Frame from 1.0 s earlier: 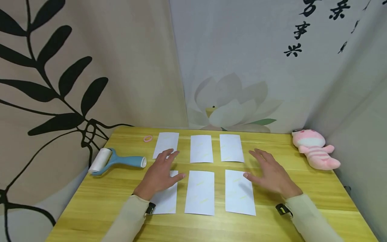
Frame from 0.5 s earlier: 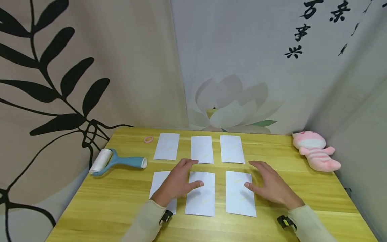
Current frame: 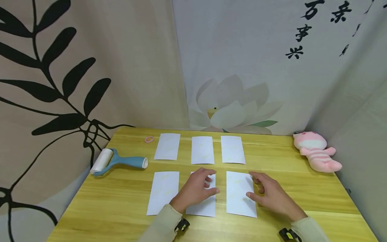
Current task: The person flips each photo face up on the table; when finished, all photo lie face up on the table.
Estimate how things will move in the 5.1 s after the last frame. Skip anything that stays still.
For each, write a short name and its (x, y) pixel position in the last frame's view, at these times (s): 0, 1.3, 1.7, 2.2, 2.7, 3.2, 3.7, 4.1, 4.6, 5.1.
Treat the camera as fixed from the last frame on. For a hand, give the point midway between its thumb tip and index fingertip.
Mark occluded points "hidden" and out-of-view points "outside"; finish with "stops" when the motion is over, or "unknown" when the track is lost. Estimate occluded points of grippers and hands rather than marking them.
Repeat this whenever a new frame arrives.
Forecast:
family portrait photo: (241, 194) (240, 194) (240, 193) (241, 192) (239, 190) (239, 182) (239, 171) (237, 167) (235, 167) (232, 165)
left hand: (214, 182) (226, 185) (225, 185) (227, 185) (227, 183) (224, 177) (222, 171) (218, 166) (215, 162) (216, 164)
right hand: (244, 182) (238, 201) (239, 200) (239, 200) (238, 192) (245, 177) (249, 168) (247, 169) (245, 169) (245, 165)

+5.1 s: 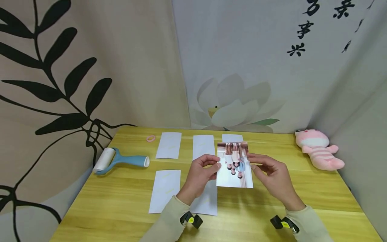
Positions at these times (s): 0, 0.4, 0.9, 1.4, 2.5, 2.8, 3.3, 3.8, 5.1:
family portrait photo: (233, 164) (232, 162) (232, 162) (235, 154) (230, 167) (223, 154) (221, 152) (229, 164) (239, 191)
left hand: (217, 163) (215, 161) (215, 162) (219, 167) (208, 168) (209, 163) (210, 162) (212, 168) (224, 193)
right hand: (246, 163) (245, 158) (244, 163) (239, 165) (244, 159) (240, 156) (232, 164) (238, 165) (247, 189)

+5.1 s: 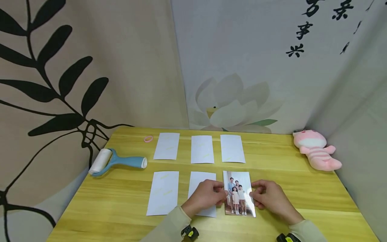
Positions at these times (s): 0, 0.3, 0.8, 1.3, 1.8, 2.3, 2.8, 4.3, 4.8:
autumn dog photo: (201, 192) (201, 192) (201, 192) (201, 192) (201, 192) (203, 194) (203, 193) (203, 185) (204, 183)
left hand: (223, 194) (223, 190) (210, 184) (191, 182) (188, 181) (190, 185) (188, 189) (189, 179) (190, 176)
right hand: (246, 190) (246, 190) (233, 182) (212, 185) (207, 189) (206, 187) (204, 181) (209, 174) (213, 179)

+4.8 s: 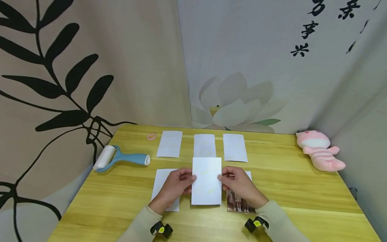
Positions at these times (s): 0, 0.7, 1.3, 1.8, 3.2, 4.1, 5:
autumn dog photo: (207, 181) (207, 169) (207, 165) (208, 165) (208, 169) (205, 158) (204, 173)
left hand: (193, 174) (188, 165) (189, 166) (190, 167) (189, 169) (193, 168) (188, 170)
right hand: (215, 178) (217, 165) (217, 164) (217, 166) (221, 162) (211, 172) (213, 172)

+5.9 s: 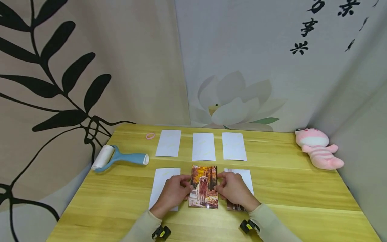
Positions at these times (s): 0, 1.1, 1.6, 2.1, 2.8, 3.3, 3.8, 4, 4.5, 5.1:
family portrait photo: (164, 188) (164, 188) (164, 188) (164, 189) (164, 191) (165, 187) (168, 176) (170, 175) (182, 171) (179, 163)
left hand: (189, 181) (164, 182) (152, 179) (155, 191) (153, 191) (155, 182) (155, 173) (156, 171) (165, 167) (160, 161)
right hand: (211, 181) (190, 174) (176, 176) (172, 172) (169, 172) (168, 167) (176, 168) (180, 168) (193, 165) (190, 161)

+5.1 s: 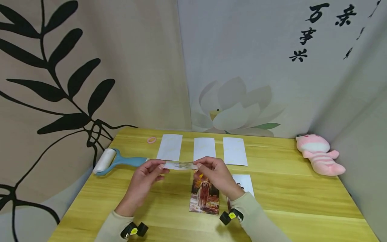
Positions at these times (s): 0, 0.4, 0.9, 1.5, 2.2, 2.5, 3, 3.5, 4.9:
family portrait photo: (180, 165) (182, 166) (182, 166) (180, 180) (181, 164) (180, 166) (184, 179) (184, 178) (163, 187)
left hand: (161, 165) (166, 169) (165, 168) (166, 167) (162, 168) (163, 168) (166, 169) (168, 168) (149, 178)
right hand: (191, 165) (192, 166) (193, 166) (192, 163) (196, 166) (196, 170) (192, 168) (189, 171) (174, 178)

